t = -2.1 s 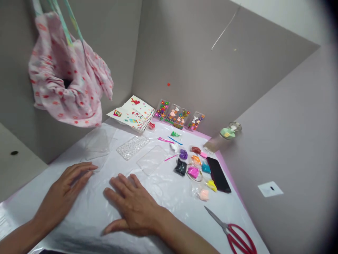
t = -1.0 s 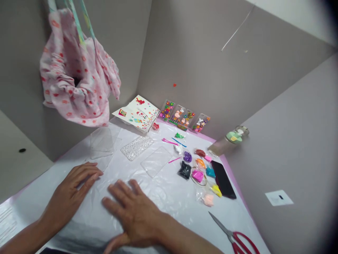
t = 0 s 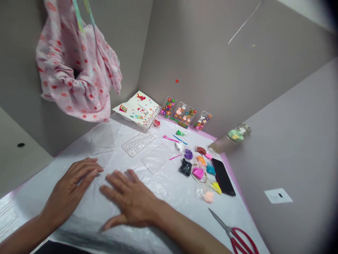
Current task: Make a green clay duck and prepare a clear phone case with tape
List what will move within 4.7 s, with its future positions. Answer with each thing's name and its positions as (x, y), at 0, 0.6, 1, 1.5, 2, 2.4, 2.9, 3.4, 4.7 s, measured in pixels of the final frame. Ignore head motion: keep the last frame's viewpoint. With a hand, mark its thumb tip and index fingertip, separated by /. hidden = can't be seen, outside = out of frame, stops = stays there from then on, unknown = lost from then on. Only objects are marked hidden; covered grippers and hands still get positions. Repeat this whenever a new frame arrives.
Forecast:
green clay rope: (162, 210) (167, 218) (165, 200) hidden hidden hidden (155, 205) (165, 221) (166, 205)
right hand: (101, 234)/(103, 187) (148, 185)/(140, 155) (181, 152)/(166, 140) (129, 204)/(139, 170) (122, 225)/(128, 180) (136, 214)/(141, 175) (149, 202)/(146, 162) (125, 196)/(130, 164) (157, 178)/(156, 153)

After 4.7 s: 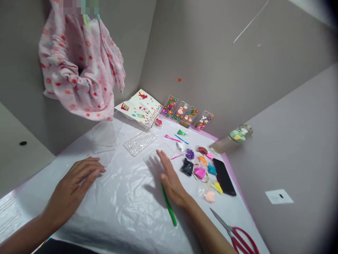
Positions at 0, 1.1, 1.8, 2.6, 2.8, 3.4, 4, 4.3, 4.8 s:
green clay rope: (168, 205) hidden (150, 196) (160, 200) (163, 200) (163, 200) (163, 200) hidden hidden
right hand: (160, 178)/(159, 153) (145, 214)/(149, 172) (142, 229)/(145, 177) (137, 207)/(141, 169) (158, 177)/(159, 152) (128, 204)/(133, 166) (162, 167)/(161, 144) (121, 217)/(123, 176) (111, 241)/(114, 187)

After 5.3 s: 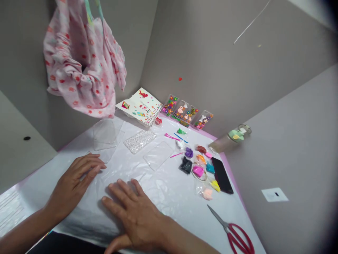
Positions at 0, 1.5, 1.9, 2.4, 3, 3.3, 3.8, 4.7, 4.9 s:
green clay rope: hidden (159, 200) (159, 200) (157, 193) (156, 195) (154, 199) (156, 203) (150, 187) (157, 202)
left hand: (100, 169)/(105, 168) (149, 196)/(156, 190) (147, 188)/(151, 191) (145, 220)/(153, 181) (141, 225)/(150, 182) (138, 236)/(148, 189) (139, 239)/(149, 191) (161, 244)/(168, 190) outside/(169, 206)
right hand: (105, 251)/(108, 193) (168, 206)/(164, 204) (169, 203)/(163, 200) (182, 221)/(183, 211) (178, 220)/(180, 208) (179, 220)/(180, 208) (180, 221)/(180, 209) (182, 223)/(182, 210) (183, 222)/(182, 210)

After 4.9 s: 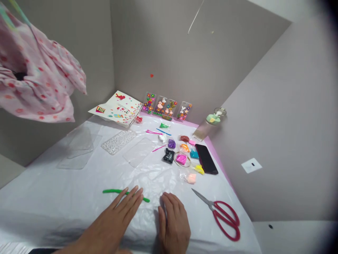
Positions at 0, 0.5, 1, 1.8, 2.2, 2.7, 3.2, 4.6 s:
green clay rope: (127, 193) (129, 189) (128, 191) (124, 192) (123, 197) (121, 209) (119, 210) (122, 200)
left hand: outside/(147, 196) (128, 229)/(131, 182) (123, 229)/(129, 185) (137, 235)/(142, 184) (132, 245)/(138, 192) outside/(125, 203) outside/(123, 204) (126, 252)/(132, 194)

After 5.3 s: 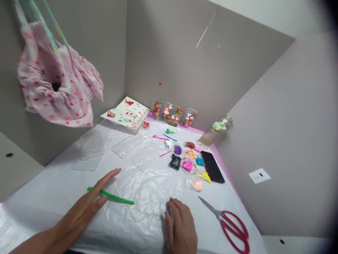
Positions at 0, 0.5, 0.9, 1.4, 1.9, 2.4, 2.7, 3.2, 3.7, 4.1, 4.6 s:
green clay rope: (111, 196) (107, 196) (112, 193) (103, 199) (100, 201) (100, 198) (112, 194) (121, 174) (149, 141) (152, 146) (144, 143)
left hand: (106, 196)/(115, 173) (97, 197)/(105, 185) (97, 193)/(103, 184) (68, 182)/(76, 171) (65, 184)/(72, 173) (86, 199)/(89, 185) (99, 197)/(104, 183) (117, 176)/(121, 174) (156, 143)/(155, 147) (152, 144)/(156, 144) (144, 142)/(148, 146)
right hand: (168, 215)/(168, 203) (126, 205)/(124, 204) (121, 171)/(122, 157) (100, 176)/(105, 155) (97, 181)/(102, 159) (92, 180)/(102, 159) (135, 148)/(128, 151) (134, 192)/(137, 167) (156, 156)/(155, 147) (159, 152)/(156, 153) (156, 155)/(158, 155)

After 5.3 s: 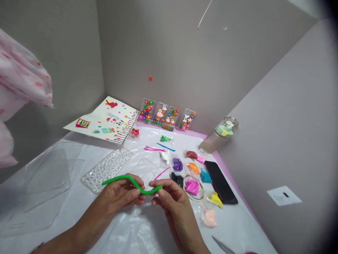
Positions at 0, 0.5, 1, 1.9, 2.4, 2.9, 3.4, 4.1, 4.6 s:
green clay rope: (133, 181) (134, 184) (133, 183) (132, 185) (132, 187) (133, 191) stops
left hand: (143, 188)/(143, 187) (145, 194)/(145, 192) (144, 193)/(145, 191) (147, 196)/(147, 197) (147, 195)/(146, 194) (149, 201)/(146, 202) stops
right hand: (157, 189)/(154, 186) (154, 193)/(155, 189) (149, 198)/(146, 194) (148, 201)/(146, 199) (150, 197)/(150, 199) (150, 201)/(149, 201) (149, 202)/(147, 203) (154, 199)/(147, 197) (151, 204)/(144, 198)

